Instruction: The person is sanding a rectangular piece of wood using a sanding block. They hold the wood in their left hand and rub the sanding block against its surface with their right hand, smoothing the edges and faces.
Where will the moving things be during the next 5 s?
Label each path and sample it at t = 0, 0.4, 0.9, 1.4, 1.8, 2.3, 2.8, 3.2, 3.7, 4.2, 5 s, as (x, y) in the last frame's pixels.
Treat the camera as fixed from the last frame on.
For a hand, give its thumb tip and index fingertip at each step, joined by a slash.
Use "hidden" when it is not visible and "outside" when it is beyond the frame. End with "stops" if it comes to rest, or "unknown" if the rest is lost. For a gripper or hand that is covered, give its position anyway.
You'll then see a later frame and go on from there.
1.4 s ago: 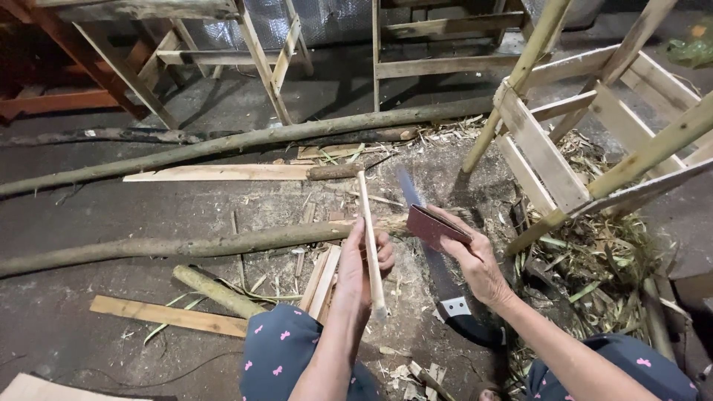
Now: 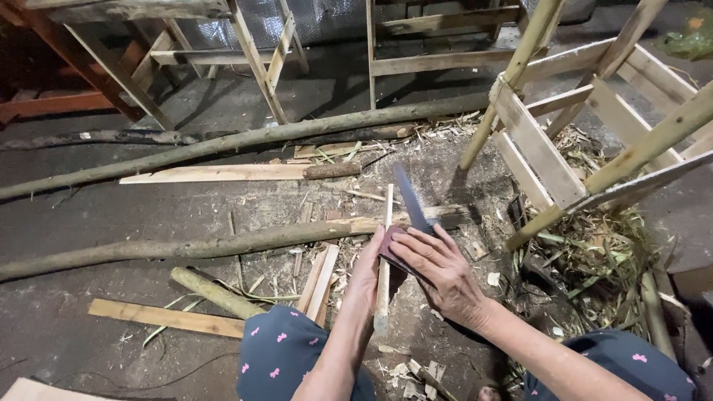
short pale wooden slat: (385, 262) (387, 257) (383, 256) (391, 254) (387, 254) (388, 257) (405, 269) (414, 283) (411, 272) (397, 267) (401, 270)
reddish-brown sanding block: (401, 248) (393, 270) (392, 287) (392, 287) (391, 272) (438, 208) (423, 220) (465, 191) (462, 209) (465, 195) (418, 220)
left hand: (377, 227)/(395, 234) (384, 229)/(397, 233) (382, 227)/(396, 235) (384, 224)/(393, 249) (383, 225)/(391, 253) (385, 218)/(396, 239) (405, 228)/(417, 247) (427, 254)/(418, 230) (425, 259)/(407, 215) (396, 230)/(412, 227) (405, 239)/(422, 244)
right hand: (409, 265)/(388, 243) (404, 274)/(385, 264) (393, 295)/(375, 280) (392, 291)/(375, 281) (394, 305)/(369, 278) (440, 223)/(431, 195) (423, 235)/(404, 219) (463, 201)/(441, 176) (459, 195)/(451, 194) (457, 203)/(466, 161) (433, 224)/(406, 210)

